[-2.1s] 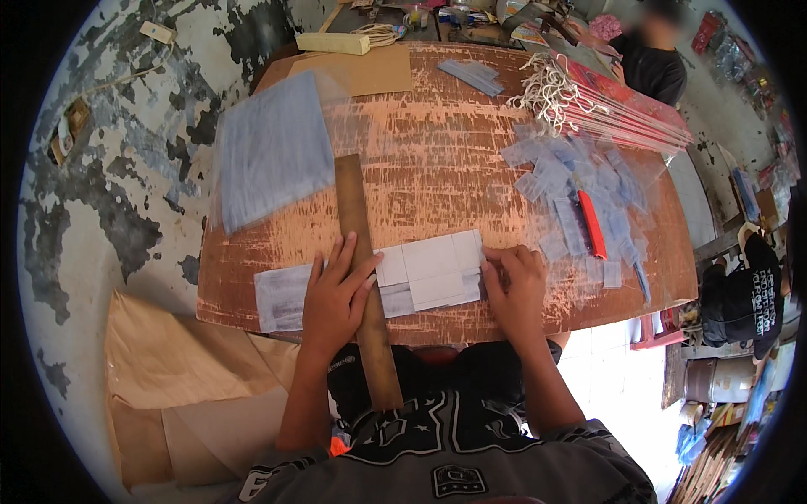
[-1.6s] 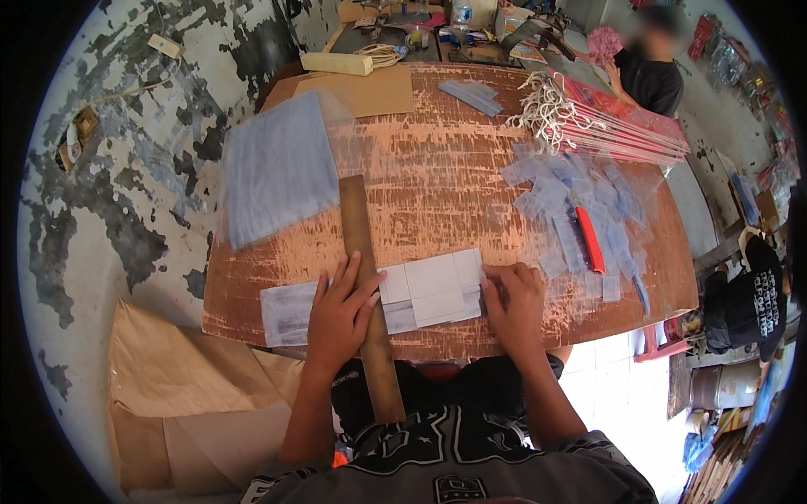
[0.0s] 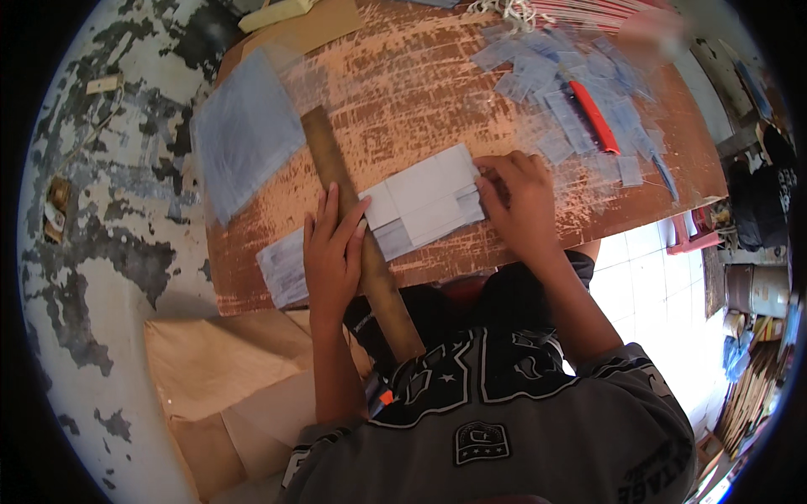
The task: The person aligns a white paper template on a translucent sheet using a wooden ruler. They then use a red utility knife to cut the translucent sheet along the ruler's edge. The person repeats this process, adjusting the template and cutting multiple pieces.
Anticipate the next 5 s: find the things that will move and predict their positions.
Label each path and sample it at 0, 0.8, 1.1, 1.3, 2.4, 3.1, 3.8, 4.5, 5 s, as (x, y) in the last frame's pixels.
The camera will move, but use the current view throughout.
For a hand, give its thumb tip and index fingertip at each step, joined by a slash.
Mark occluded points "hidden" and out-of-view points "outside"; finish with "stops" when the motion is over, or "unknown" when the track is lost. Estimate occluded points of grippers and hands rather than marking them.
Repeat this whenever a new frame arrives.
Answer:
left hand: (358, 226)/(365, 200) (364, 226)/(370, 199) (366, 226)/(370, 197) (368, 225)/(369, 198) (364, 228)/(365, 207) (368, 228)/(369, 207) (367, 228)/(369, 207) (366, 229)/(365, 204) (323, 231)/(322, 206)
right hand: (484, 182)/(482, 166) (493, 172)/(493, 157) (492, 173)/(492, 160) (492, 173)/(491, 160) (484, 182)/(482, 165) (486, 182)/(483, 167) (485, 180)/(486, 162) (481, 184)/(481, 166) (486, 178)/(495, 148)

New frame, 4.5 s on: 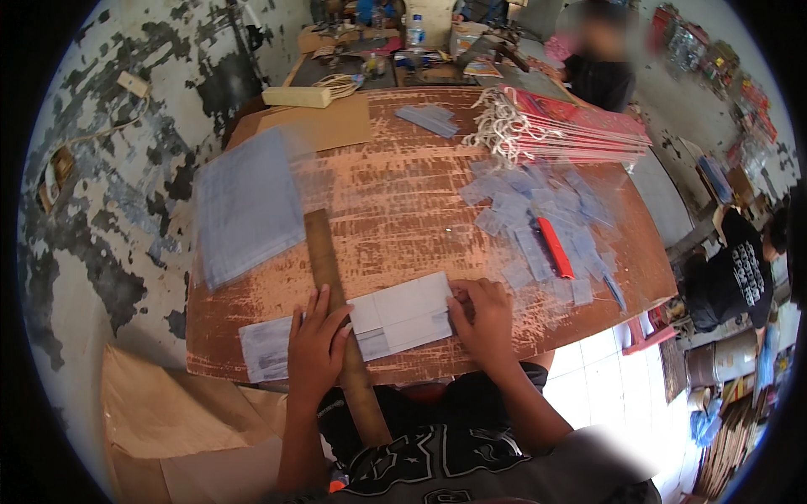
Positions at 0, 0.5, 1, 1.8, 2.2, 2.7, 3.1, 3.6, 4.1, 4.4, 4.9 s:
left hand: (347, 328)/(348, 307) (310, 323)/(312, 301) (190, 268)/(188, 268) (218, 291)/(204, 260) (208, 286)/(199, 264) (199, 286)/(192, 264) (217, 302)/(208, 275) (370, 336)/(374, 310) (423, 284)/(432, 270) stops
right hand: (452, 303)/(454, 287) (457, 298)/(467, 273) (459, 291)/(469, 266) (459, 295)/(467, 273) (459, 296)/(464, 274) (460, 298)/(464, 276) (454, 300)/(461, 279) (453, 300)/(453, 284) (447, 300)/(448, 284) (443, 301)/(446, 285) (444, 301)/(451, 295)

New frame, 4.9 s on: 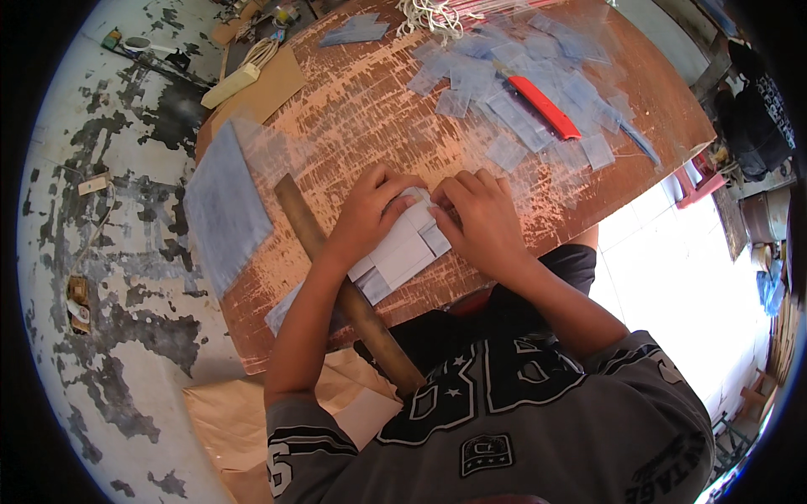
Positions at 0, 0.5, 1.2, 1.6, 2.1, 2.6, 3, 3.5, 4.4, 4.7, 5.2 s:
right hand: (436, 212)/(441, 202) (441, 212)/(446, 202) (445, 208)/(451, 203) (445, 207)/(452, 204) (445, 208)/(453, 204) (443, 209)/(453, 205) (443, 210)/(451, 206) (446, 208)/(450, 197) (460, 201)/(450, 189) (455, 204)/(451, 188) (439, 218)/(436, 196)

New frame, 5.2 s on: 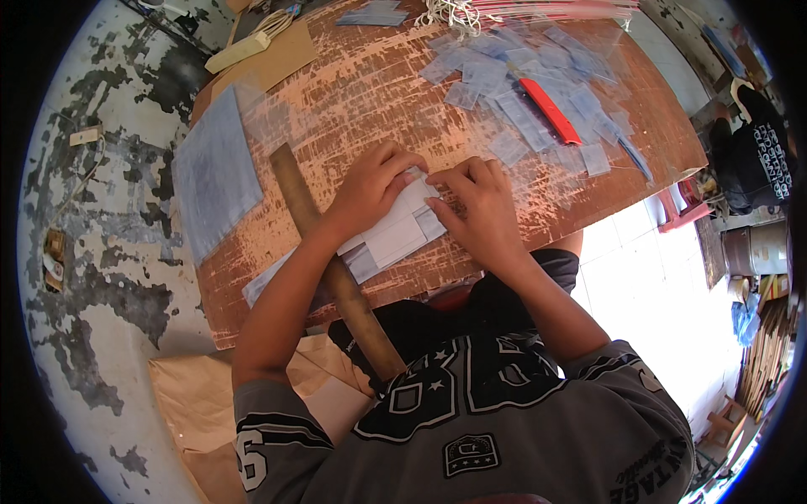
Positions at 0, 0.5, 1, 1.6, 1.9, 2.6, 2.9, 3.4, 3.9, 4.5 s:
right hand: (436, 204)/(435, 181) (435, 204)/(436, 184) (434, 203)/(436, 196) (441, 195)/(450, 189) (443, 194)/(453, 189) (448, 196)/(458, 195) (447, 197)/(457, 195) (448, 205)/(451, 198) (455, 211)/(454, 196) (430, 227)/(412, 207)

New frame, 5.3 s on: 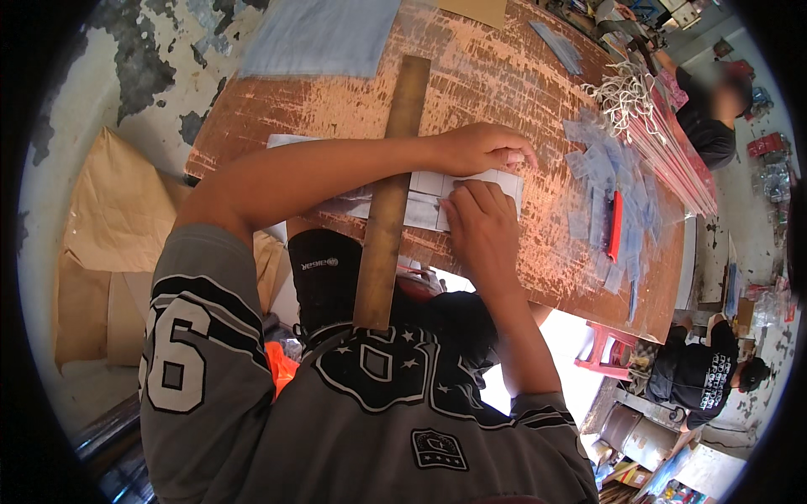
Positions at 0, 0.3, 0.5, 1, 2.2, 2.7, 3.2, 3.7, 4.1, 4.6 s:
left hand: (520, 161)/(533, 167) (517, 140)/(530, 147) (513, 125)/(528, 133) (493, 87)/(509, 95) (386, 214)/(390, 151) (420, 181)/(434, 157) (496, 173)/(509, 173) (492, 172)/(500, 174) (486, 169)/(498, 173) (485, 170)/(499, 173)
right hand: (444, 206)/(451, 193) (448, 207)/(441, 174) (449, 207)/(442, 171) (447, 207)/(440, 171) (438, 213)/(417, 179) (439, 214)/(417, 181) (427, 211)/(410, 180) (427, 207)/(424, 185) (481, 234)/(499, 211) (472, 236)/(491, 216)

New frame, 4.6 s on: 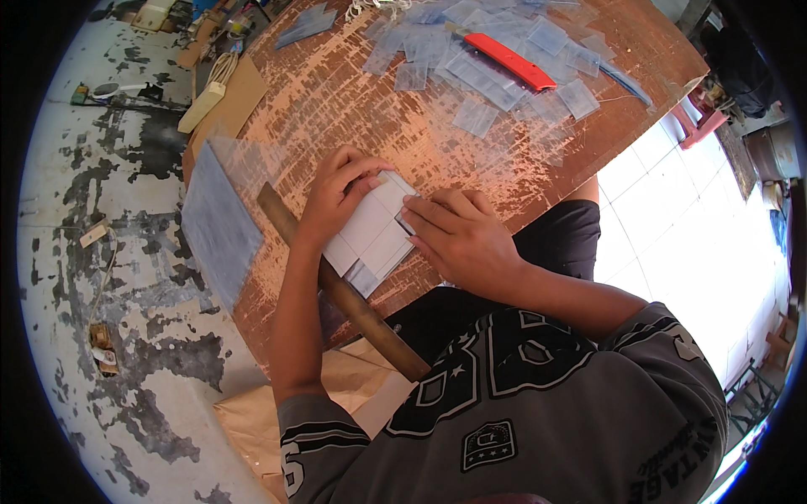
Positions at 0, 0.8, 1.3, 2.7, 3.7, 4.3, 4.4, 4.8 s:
left hand: (377, 182)/(387, 169) (376, 181)/(384, 164) (377, 180)/(386, 168) (378, 180)/(386, 166) (377, 178)/(387, 167) (376, 177)/(386, 164) (383, 175)/(391, 163) (391, 169)/(400, 156)
right hand: (418, 242)/(409, 215) (422, 241)/(411, 215) (420, 242)/(406, 209) (427, 240)/(410, 210) (427, 240)/(414, 209) (404, 240)/(392, 207) (396, 245)/(382, 209) (400, 236)/(380, 206)

